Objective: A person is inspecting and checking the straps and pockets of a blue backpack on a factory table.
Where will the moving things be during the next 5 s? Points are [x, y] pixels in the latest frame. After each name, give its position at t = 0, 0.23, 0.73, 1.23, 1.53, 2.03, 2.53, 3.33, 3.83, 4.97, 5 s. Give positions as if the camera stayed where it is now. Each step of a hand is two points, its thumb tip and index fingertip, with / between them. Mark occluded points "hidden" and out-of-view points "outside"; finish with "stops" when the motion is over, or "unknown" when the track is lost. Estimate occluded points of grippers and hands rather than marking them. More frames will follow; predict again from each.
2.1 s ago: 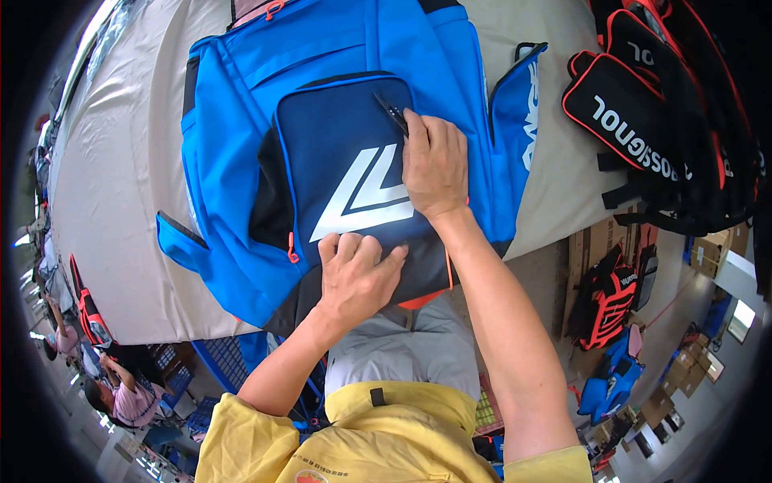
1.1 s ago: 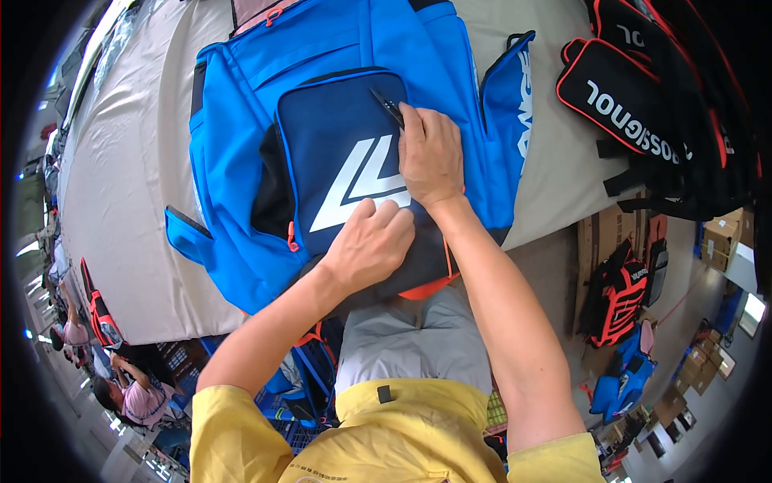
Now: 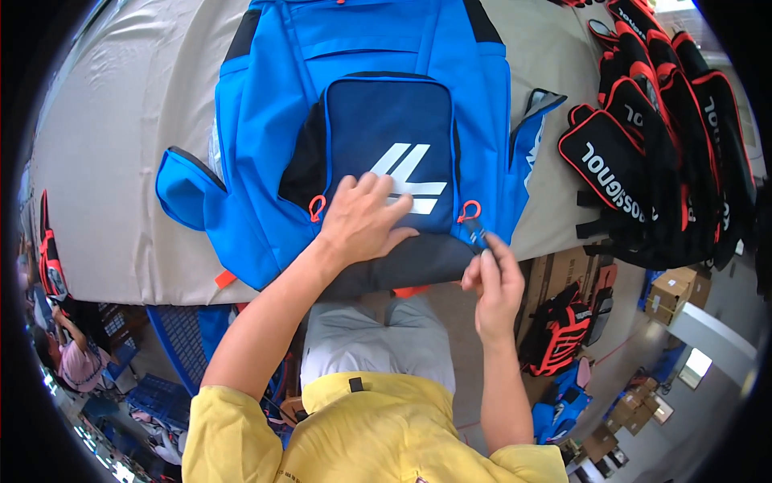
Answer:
black thread snips: [479, 239] [458, 258] [434, 250] [440, 251] [435, 253] [433, 250] [431, 254] [431, 249] stops
left hand: [411, 229]/[402, 208] [414, 211]/[403, 206] stops
right hand: [484, 251]/[480, 233] [455, 262]/[455, 253] [435, 256]/[436, 242] [441, 257]/[443, 245] [444, 262]/[440, 247] [445, 259]/[438, 244] stops

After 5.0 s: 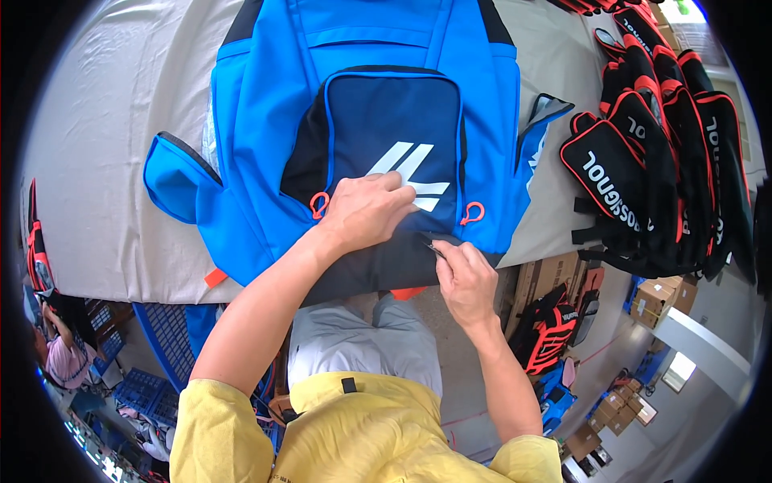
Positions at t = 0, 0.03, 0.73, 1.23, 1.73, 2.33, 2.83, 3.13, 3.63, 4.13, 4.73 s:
blue backpack: [376, 130] [376, 130] [374, 129] [374, 123] [418, 85] stops
black thread snips: [434, 250] [434, 250] [413, 268] [465, 247] [521, 220] [500, 205] [487, 211] [471, 219] [484, 217] [497, 214] [487, 215]
left hand: [413, 209]/[400, 204] [413, 209]/[400, 204] [408, 208]/[397, 205] [415, 202]/[403, 200] [478, 176]/[458, 155] [476, 161]/[459, 160] stops
right hand: [441, 260]/[437, 244] [441, 259]/[437, 244] [410, 263]/[414, 254] [459, 250]/[467, 242] [519, 222]/[518, 214] [488, 194]/[493, 192] [477, 197]/[484, 198] [471, 201]/[478, 197] [476, 200]/[480, 200] [483, 202]/[490, 199] [477, 201]/[483, 199]

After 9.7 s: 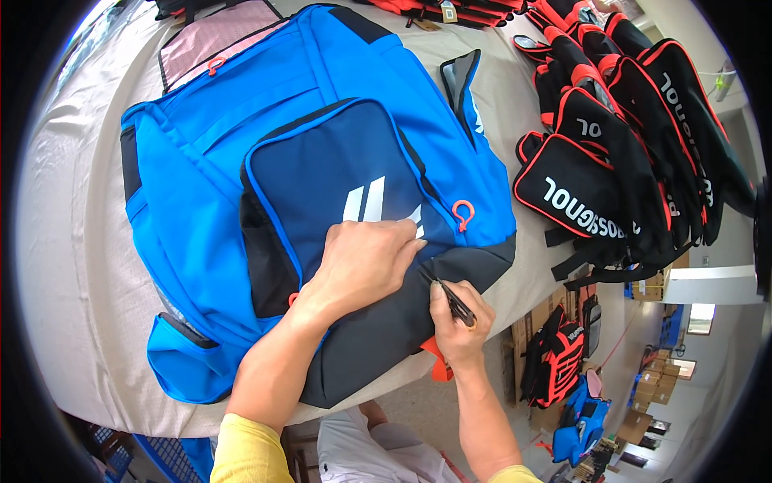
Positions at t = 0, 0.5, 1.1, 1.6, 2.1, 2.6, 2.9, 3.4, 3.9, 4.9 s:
black thread snips: [452, 298] [456, 299] [450, 297] [448, 297] [451, 301] [453, 301] [454, 296] [448, 304] [449, 301] [517, 300]
left hand: [417, 244]/[396, 249] [417, 244]/[397, 249] [417, 244]/[396, 250] [417, 244]/[396, 250] [417, 244]/[397, 250] [417, 244]/[397, 250] [417, 243]/[396, 251] [416, 244]/[394, 250] [417, 243]/[395, 250] [417, 254]/[407, 233]
right hand: [435, 286]/[439, 285] [437, 285]/[441, 284] [431, 285]/[437, 284] [431, 286]/[436, 285] [431, 287]/[436, 286] [431, 290]/[437, 286] [434, 286]/[438, 283] [429, 290]/[433, 286] [430, 288]/[434, 285] [510, 291]/[513, 279]

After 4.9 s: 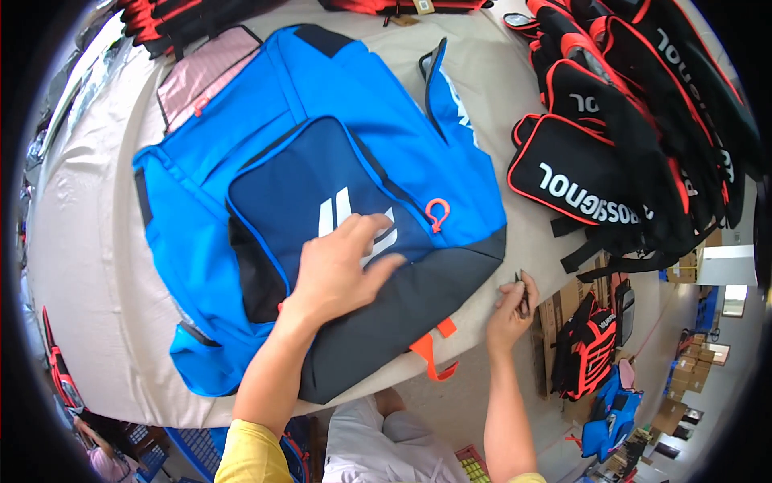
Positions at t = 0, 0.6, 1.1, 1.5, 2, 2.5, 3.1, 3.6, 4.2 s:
blue backpack: [308, 193] [295, 201] [295, 201] [295, 201] [302, 196] [214, 219] [214, 219] [255, 218] [266, 235]
black thread snips: [522, 297] [533, 229] stops
left hand: [400, 258]/[389, 238] [325, 280]/[319, 252] [311, 276]/[311, 252] [270, 308]/[243, 287] [265, 326]/[232, 306] [239, 327]/[215, 300] [247, 295]/[230, 272] [263, 347]/[258, 325] [287, 393]/[296, 395]
right hand: [517, 288]/[522, 274] [536, 236]/[554, 189] [439, 376]/[420, 315] [426, 380]/[417, 331] [385, 207]/[406, 190] [319, 420]/[310, 412] unknown

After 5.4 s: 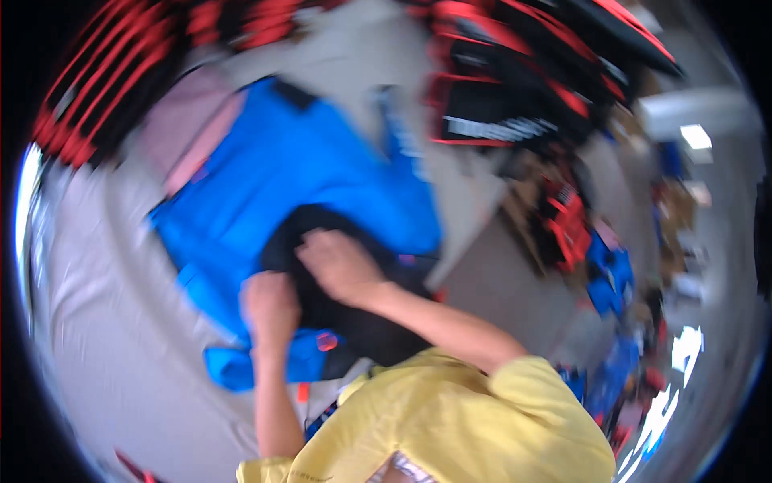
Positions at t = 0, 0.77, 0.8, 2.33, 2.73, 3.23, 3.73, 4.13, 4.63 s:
blue backpack: [308, 217] [281, 233] [284, 233] [314, 220] [282, 241] [293, 242] [295, 230] stops
left hand: [288, 289]/[287, 281] [266, 248]/[258, 248] [266, 249]/[257, 249] [339, 278]/[330, 267] [358, 310]/[350, 299] [275, 290]/[247, 278] [254, 234]/[233, 221] [252, 239]/[234, 218] [252, 232]/[233, 217]
right hand: [320, 263]/[313, 244] [301, 254]/[300, 244] [298, 248]/[297, 240] [362, 220]/[369, 213] [336, 178]/[322, 141] [341, 211]/[338, 173] [344, 212]/[343, 175] [347, 205]/[344, 168] [260, 166]/[259, 147]

